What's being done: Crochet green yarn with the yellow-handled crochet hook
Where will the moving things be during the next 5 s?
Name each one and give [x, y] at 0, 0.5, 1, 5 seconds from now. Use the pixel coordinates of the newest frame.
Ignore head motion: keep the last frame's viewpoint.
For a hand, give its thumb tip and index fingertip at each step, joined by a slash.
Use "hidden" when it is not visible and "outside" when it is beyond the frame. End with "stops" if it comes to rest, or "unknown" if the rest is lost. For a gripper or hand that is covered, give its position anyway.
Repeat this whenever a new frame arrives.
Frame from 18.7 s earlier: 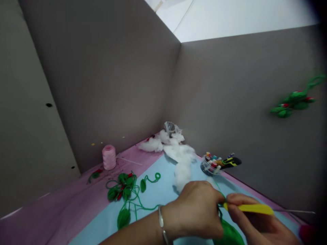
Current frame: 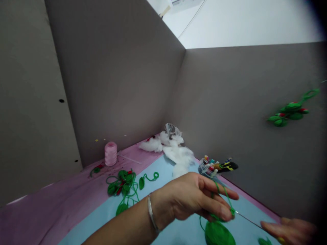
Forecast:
yellow-handled crochet hook: hidden hidden [269, 224] [197, 180]
green yarn crochet piece: [231, 212] [236, 223] [236, 217] [228, 208]
left hand: [243, 237]/[240, 200] outside/[256, 220] [259, 244]/[242, 209] [220, 180]/[209, 182]

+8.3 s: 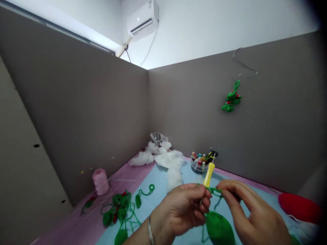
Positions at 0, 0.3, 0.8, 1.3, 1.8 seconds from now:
yellow-handled crochet hook: [209, 175] [200, 171] [191, 180] hidden hidden
green yarn crochet piece: [215, 191] [209, 188] [200, 198] [195, 212] [193, 199]
left hand: [207, 190]/[206, 195] [199, 184]/[198, 189] [204, 204]/[193, 205] [178, 204]/[174, 194] [176, 200]/[177, 193]
right hand: [226, 189]/[220, 191] [218, 186]/[215, 192] [199, 196]/[194, 192] [189, 207]/[194, 218] [194, 195]/[188, 195]

